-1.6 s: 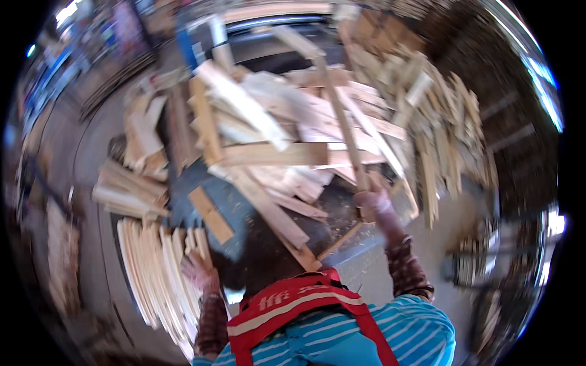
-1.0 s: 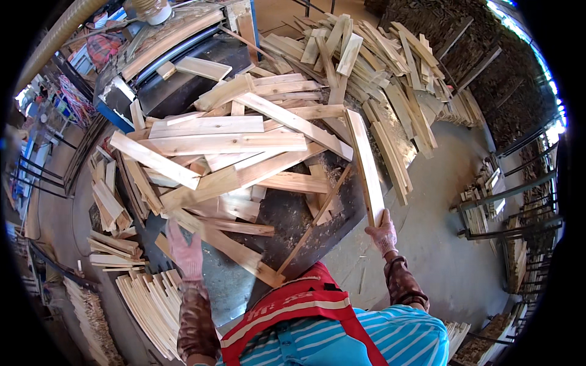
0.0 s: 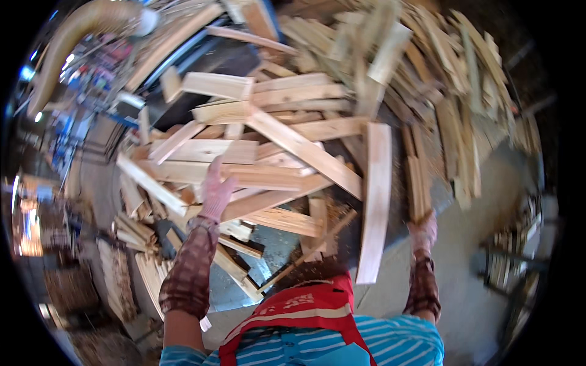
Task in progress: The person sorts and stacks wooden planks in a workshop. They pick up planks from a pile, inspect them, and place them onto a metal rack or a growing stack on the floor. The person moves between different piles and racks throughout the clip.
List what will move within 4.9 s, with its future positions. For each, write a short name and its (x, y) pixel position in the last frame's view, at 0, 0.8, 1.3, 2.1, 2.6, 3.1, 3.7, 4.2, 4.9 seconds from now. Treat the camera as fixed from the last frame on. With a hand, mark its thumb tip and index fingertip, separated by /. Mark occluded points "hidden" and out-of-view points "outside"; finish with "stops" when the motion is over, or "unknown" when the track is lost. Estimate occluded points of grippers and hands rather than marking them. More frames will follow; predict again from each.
short wide finger-jointed plank: (218, 86) (163, 95) (178, 115) (179, 177) (132, 191) (137, 188) stops
short pale plank: (223, 113) (209, 96) (224, 91) (157, 168) (116, 203) hidden hidden hidden hidden
short tan plank: hidden (208, 111) (208, 111) (220, 109) (226, 121) (131, 191) (115, 194) hidden hidden
short tan board: hidden hidden hidden hidden (229, 136) (229, 136) (231, 136) (176, 165) (179, 229)
narrow white plank: (151, 183) (151, 183) (151, 183) (151, 183) (151, 183) (151, 183) (151, 183) (155, 179) (172, 214)
left hand: (236, 176)/(222, 156) (164, 100)/(149, 118) (169, 144)/(168, 138) (169, 224)/(172, 207) (125, 213)/(124, 215) (155, 218)/(158, 197) (124, 193)/(113, 190) (186, 202)/(183, 197) (194, 240)/(187, 226)
right hand: (412, 223)/(431, 209) (240, 122)/(242, 98) (247, 134)/(259, 108) (240, 129)/(250, 107) (255, 148)/(263, 128) (156, 232)/(163, 193) (244, 161)/(253, 136) (191, 189)/(191, 158) (200, 259)/(200, 242)

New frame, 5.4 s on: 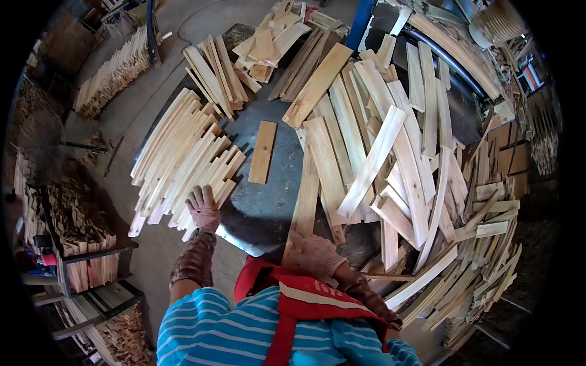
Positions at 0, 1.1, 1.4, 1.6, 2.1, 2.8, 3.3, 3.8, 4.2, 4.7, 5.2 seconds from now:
short cream plank: hidden (441, 132) (450, 136) (465, 150) (429, 91) (262, 204) hidden hidden hidden hidden hidden
medium wood-grain plank: (415, 78) (415, 78) (387, 70) (409, 65) (424, 104) (426, 275) (429, 285) (436, 270) (432, 289) (449, 302) (452, 286)
left hand: (215, 202)/(208, 187) (413, 109)/(403, 72) (391, 77)/(380, 62) (403, 68)/(403, 64) (401, 107)/(400, 103) (261, 201)/(256, 196) (293, 191)/(284, 184) (313, 192)/(303, 190) (316, 193)/(306, 191) (309, 192)/(298, 188) (309, 197)/(294, 190)
right hand: (291, 253)/(294, 234) (424, 163)/(435, 160) (427, 173)/(433, 169) (441, 179)/(438, 173) (381, 146)/(398, 136) (406, 280)/(409, 275) (413, 291)/(416, 287) (418, 278)/(425, 274) (416, 295)/(422, 290) (428, 311)/(434, 307) (437, 298)/(442, 299)

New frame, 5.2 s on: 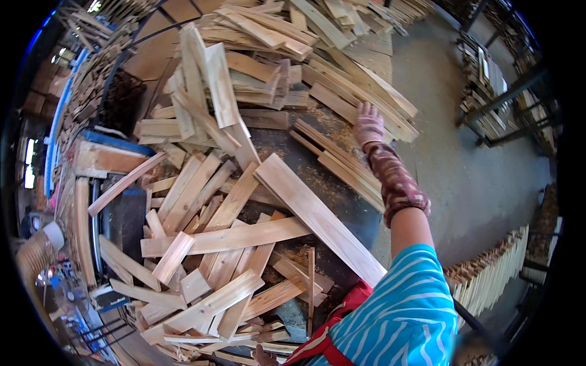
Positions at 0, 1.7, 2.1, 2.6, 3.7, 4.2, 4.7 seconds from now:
medium wood-grain plank: (337, 104) (365, 104) (365, 104) (365, 104) (365, 104) hidden hidden
pair of short pale planks: hidden (348, 328) (334, 304) (348, 179) (357, 116) (355, 122) (370, 124)
long yellowish knotty plank: hidden hidden (184, 299) (184, 299) (184, 299) (184, 299) (203, 306)
left hand: (253, 339)/(256, 338) (353, 340)/(360, 323) (343, 306)/(338, 293) (361, 224)/(351, 216) (343, 278)/(340, 270) (330, 301)/(324, 296) (296, 326)/(292, 319)
right hand: (362, 119)/(362, 105) (372, 350)/(371, 333) (383, 335)/(381, 309) (394, 220)/(388, 179) (393, 142)/(386, 114) (373, 161)/(369, 133) (276, 287)/(259, 260)

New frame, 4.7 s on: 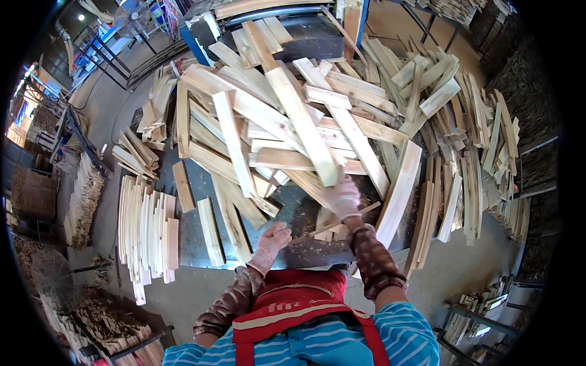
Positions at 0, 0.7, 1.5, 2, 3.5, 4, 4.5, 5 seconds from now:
long yellowish knotty plank: (303, 125) (242, 167) (166, 185) (170, 157) (240, 98) stops
medium golden plank: hidden hidden hidden hidden hidden (217, 82) (240, 122) (179, 224)
left hand: (285, 230)/(284, 224) (264, 215)/(270, 208) (195, 210)/(210, 204) (206, 222)/(211, 212) (248, 190)/(230, 181) (256, 151)/(240, 140) (246, 154)/(241, 142) (195, 256)/(189, 249)
right hand: (323, 192)/(344, 166) (301, 178)/(307, 167) (274, 194)/(284, 175) (201, 213)/(216, 191) (364, 141)/(368, 128) (278, 109)/(285, 95) (268, 136)/(277, 114) (302, 84)/(311, 76)

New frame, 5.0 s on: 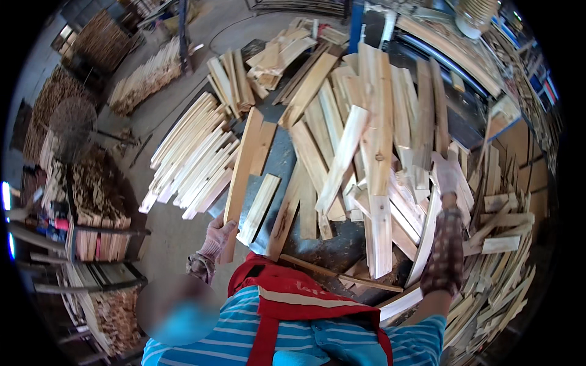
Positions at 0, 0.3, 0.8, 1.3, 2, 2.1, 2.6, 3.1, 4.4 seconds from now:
narrow white plank: (342, 158) (342, 158) (342, 158) (342, 158) (342, 158) (342, 158) (342, 158) (342, 158) (342, 216)
medium golden plank: (241, 181) (237, 191) (236, 183) (262, 150) (274, 134) (270, 135) (253, 158) (273, 191) (274, 210)
long dark brown plank: (440, 108) (430, 107) (441, 114) (387, 137) (314, 66) stops
left hand: (235, 221)/(232, 207) (232, 237)/(228, 225) (224, 230)/(219, 218) (248, 198)/(244, 185) (265, 178)/(250, 160) (262, 175)/(248, 159) (252, 154)/(260, 160) (262, 229)/(257, 222) (279, 175)/(285, 181)
right hand: (435, 156)/(444, 152) (422, 158)/(438, 154) (427, 156)/(436, 155) (368, 220)/(382, 197) (295, 76)/(304, 88) (290, 101)/(298, 105) (314, 224)/(340, 217) (323, 207)/(325, 205) (335, 251)/(341, 241)

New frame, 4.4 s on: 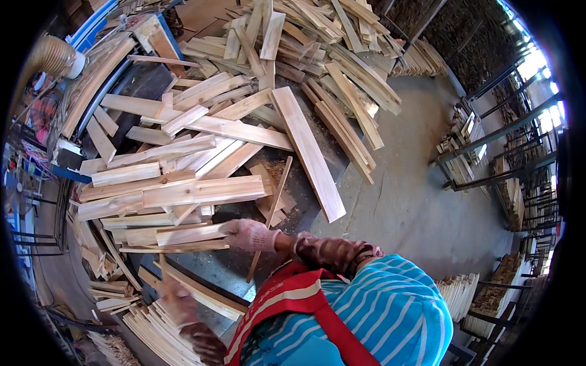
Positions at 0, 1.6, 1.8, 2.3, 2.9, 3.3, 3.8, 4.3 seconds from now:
narrow white plank: (192, 234) (196, 249) stops
medium golden plank: (200, 288) (189, 274) (190, 282) (188, 284) (194, 287) (189, 286) (193, 283) hidden
long broad knotty plank: (197, 192) (184, 183) (173, 195) (176, 228) (184, 238) (182, 235) (178, 235) (158, 284)
left hand: (166, 281)/(173, 277) (240, 277)/(218, 289) (234, 291)/(221, 294) (226, 301)/(214, 301) (224, 307)/(208, 318) (235, 302)/(213, 307) (242, 291)/(237, 295) (180, 292)/(182, 282)
right hand: (228, 241)/(223, 232) (238, 187)/(224, 166) (235, 200)/(222, 185) (241, 230)/(231, 246) (252, 254)/(234, 217) (253, 246)/(234, 211) (221, 236)/(221, 248) (207, 300)/(192, 287)

